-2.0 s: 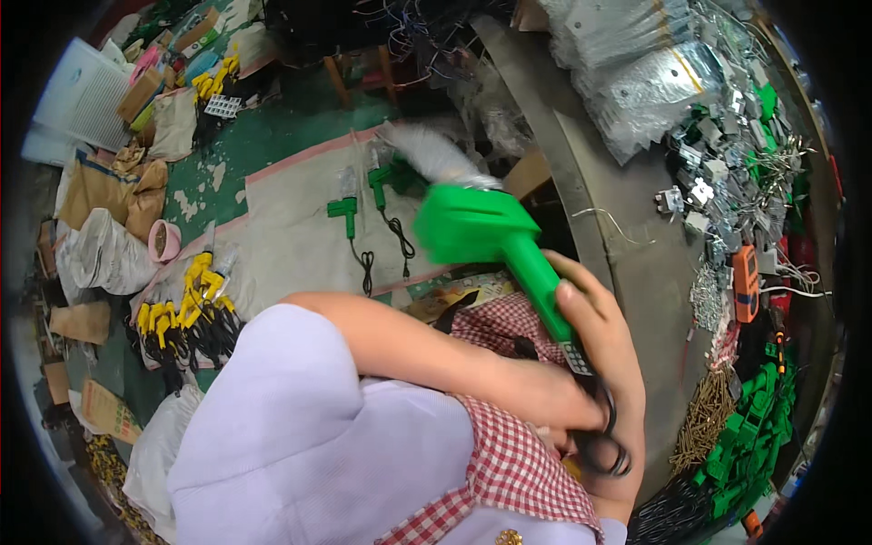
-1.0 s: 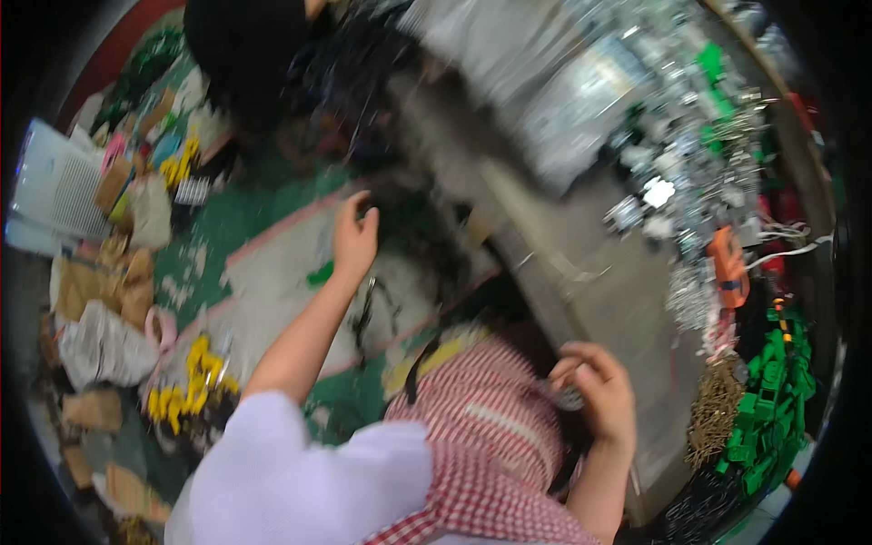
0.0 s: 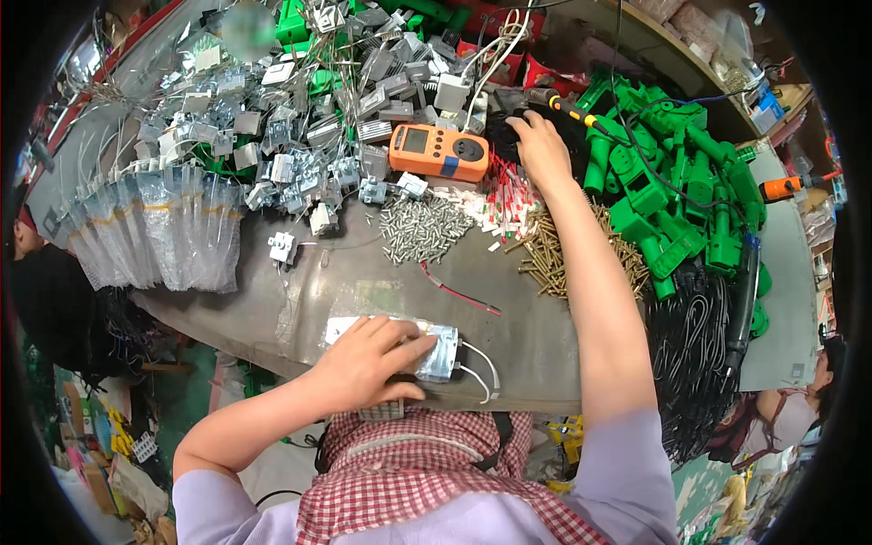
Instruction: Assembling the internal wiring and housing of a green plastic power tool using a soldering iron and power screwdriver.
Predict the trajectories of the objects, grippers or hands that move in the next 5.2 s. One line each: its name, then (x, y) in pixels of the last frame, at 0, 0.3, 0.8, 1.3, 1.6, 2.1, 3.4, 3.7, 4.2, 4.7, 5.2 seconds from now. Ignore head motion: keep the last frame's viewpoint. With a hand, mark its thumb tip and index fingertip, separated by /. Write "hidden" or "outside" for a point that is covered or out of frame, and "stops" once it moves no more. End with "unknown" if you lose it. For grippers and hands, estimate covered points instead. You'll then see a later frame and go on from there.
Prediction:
bubble-wrapped metal heating plate with white wires: (395, 347) (389, 338) (391, 335) (384, 339) (396, 316) (446, 338) (446, 338) (446, 338) (446, 338) (446, 338) (403, 328)
black plastic spacer: hidden (539, 151) (546, 339) (472, 362) (472, 338) (493, 342) stops
green plastic tool housing: (635, 226) (635, 226) (635, 226) (635, 226) (638, 221) (428, 256) (423, 245) (441, 250) (463, 267) (498, 270) (527, 328)
long brass screws: hidden hidden hidden hidden hidden hidden (514, 255) (519, 285) (538, 277) hidden hidden
left hand: (415, 386)/(434, 337) (461, 373)/(473, 343) (502, 345)/(503, 336) (447, 381)/(484, 332) (472, 354)/(493, 304) (443, 297)/(449, 271) (410, 278)/(410, 245) (441, 297)/(429, 254) (485, 311)/(477, 275) (495, 313)/(483, 256) (479, 368)/(495, 313)
right hand: (523, 134)/(520, 124) (546, 177)/(550, 169) (535, 360)/(554, 328) (500, 356)/(524, 288) (666, 271)/(675, 243) (555, 304)/(566, 256) (530, 251)/(526, 239) (523, 281)/(520, 271) (533, 272)/(562, 247) (552, 308)/(546, 261) (542, 368)/(540, 331)

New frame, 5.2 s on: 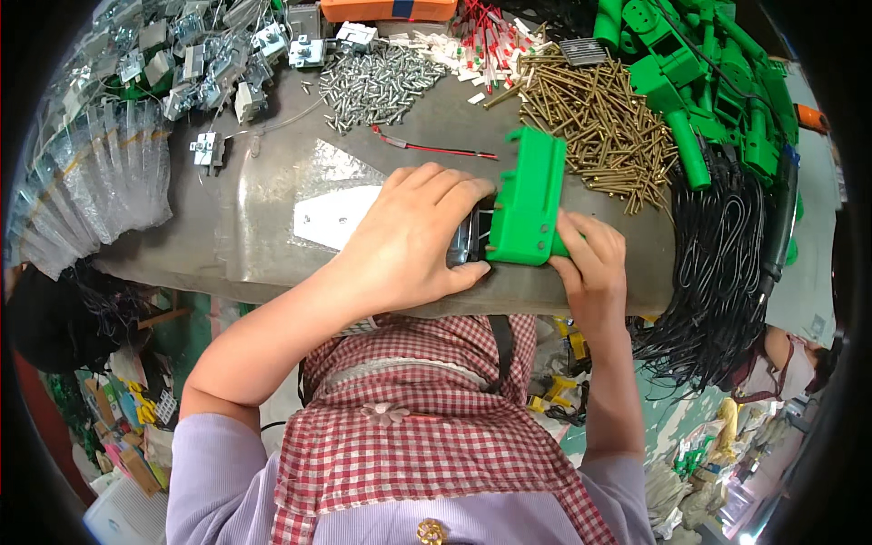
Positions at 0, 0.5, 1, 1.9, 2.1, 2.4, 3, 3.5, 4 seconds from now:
bubble-wrapped metal heating plate with white wires: (361, 221) (370, 214) (336, 221) (324, 227) (321, 228) (321, 226) (330, 230) (334, 234) (363, 228)
black plastic spacer: (478, 233) (477, 242) (435, 248) (432, 266) (428, 267) (428, 266) (437, 268) (450, 265) (450, 249)
green plastic tool housing: (531, 211) (528, 199) (509, 211) (506, 235) (504, 236) (504, 236) (508, 233) stops
black electric screwdriver: (781, 218) (781, 218) (780, 193) (647, 267) (651, 274) (653, 276) (647, 269) (647, 255) (649, 295)
left hand: (470, 265)/(486, 191) (479, 270)/(485, 190) (448, 266)/(451, 193) (438, 286)/(450, 210) (436, 287)/(455, 211) (435, 287)/(455, 211) (444, 292)/(455, 211) (463, 296)/(456, 213) (458, 275)/(440, 213)
right hand: (552, 264)/(549, 216) (571, 256)/(556, 209) (764, 222)/(789, 212) (716, 270)/(696, 230) (722, 284)/(703, 238) (720, 283)/(702, 238) (711, 276)/(693, 235) (710, 258)/(698, 222) (718, 299)/(706, 250)

